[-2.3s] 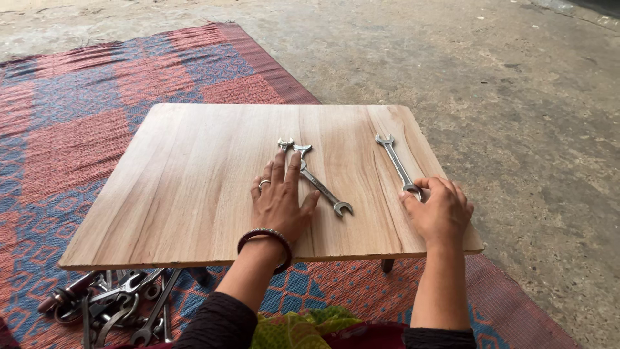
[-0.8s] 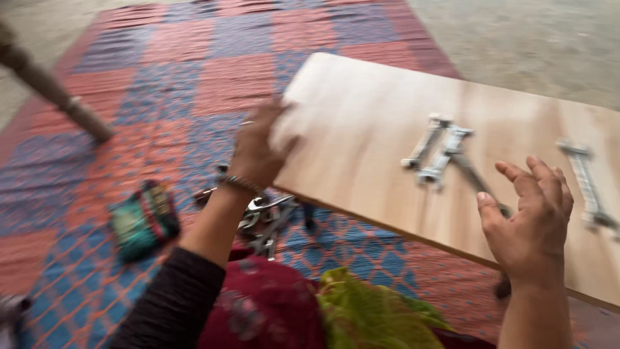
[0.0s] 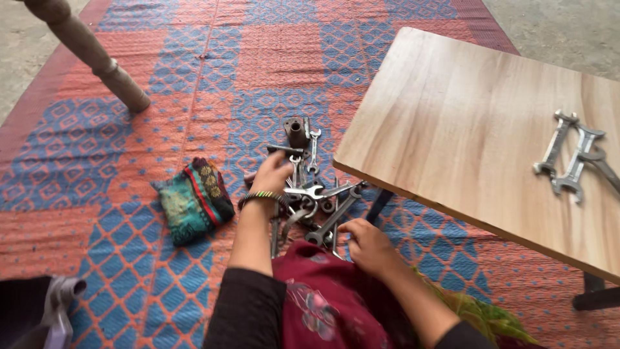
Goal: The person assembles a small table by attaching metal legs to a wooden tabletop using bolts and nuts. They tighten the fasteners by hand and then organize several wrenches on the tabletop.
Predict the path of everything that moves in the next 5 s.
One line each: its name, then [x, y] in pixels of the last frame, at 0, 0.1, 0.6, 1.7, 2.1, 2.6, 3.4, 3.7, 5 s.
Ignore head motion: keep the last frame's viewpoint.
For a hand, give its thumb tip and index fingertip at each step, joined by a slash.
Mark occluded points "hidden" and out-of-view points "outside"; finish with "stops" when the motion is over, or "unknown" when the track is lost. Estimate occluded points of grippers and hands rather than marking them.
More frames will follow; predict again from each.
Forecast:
dark ring spanner: hidden hidden hidden hidden hidden [254, 166] [502, 118] [538, 120] outside
long steel ring spanner: hidden hidden hidden [328, 210] [326, 226] [321, 228] outside outside [548, 173]
left hand: [293, 166]/[285, 154] [287, 172]/[279, 161] [282, 157]/[272, 146] [287, 226]/[282, 228] [280, 216]/[277, 216] [262, 183]/[254, 170] [515, 165]/[509, 121] [558, 171]/[549, 127] outside
right hand: [350, 237]/[340, 227] [347, 234]/[340, 224] [328, 219]/[328, 211] [325, 244]/[322, 234] [337, 254]/[327, 251] [379, 257]/[366, 258] outside outside outside

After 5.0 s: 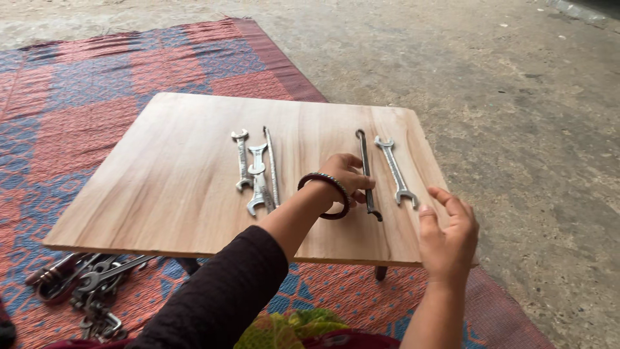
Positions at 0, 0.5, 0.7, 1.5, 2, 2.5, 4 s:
long steel ring spanner: [271, 170] [271, 170] [271, 170] [294, 169] [345, 168] [409, 196] [436, 170]
left hand: [372, 182]/[360, 164] [379, 200]/[364, 177] [392, 225]/[374, 185] [299, 197]/[293, 194] [313, 181]/[325, 164] [367, 194]/[378, 174] [422, 196]/[420, 176]
right hand: [427, 207]/[433, 191] [405, 215]/[415, 192] [407, 214]/[413, 191] [376, 213]/[388, 193] [420, 202]/[431, 176] [432, 206]/[460, 179] [439, 212]/[453, 197]

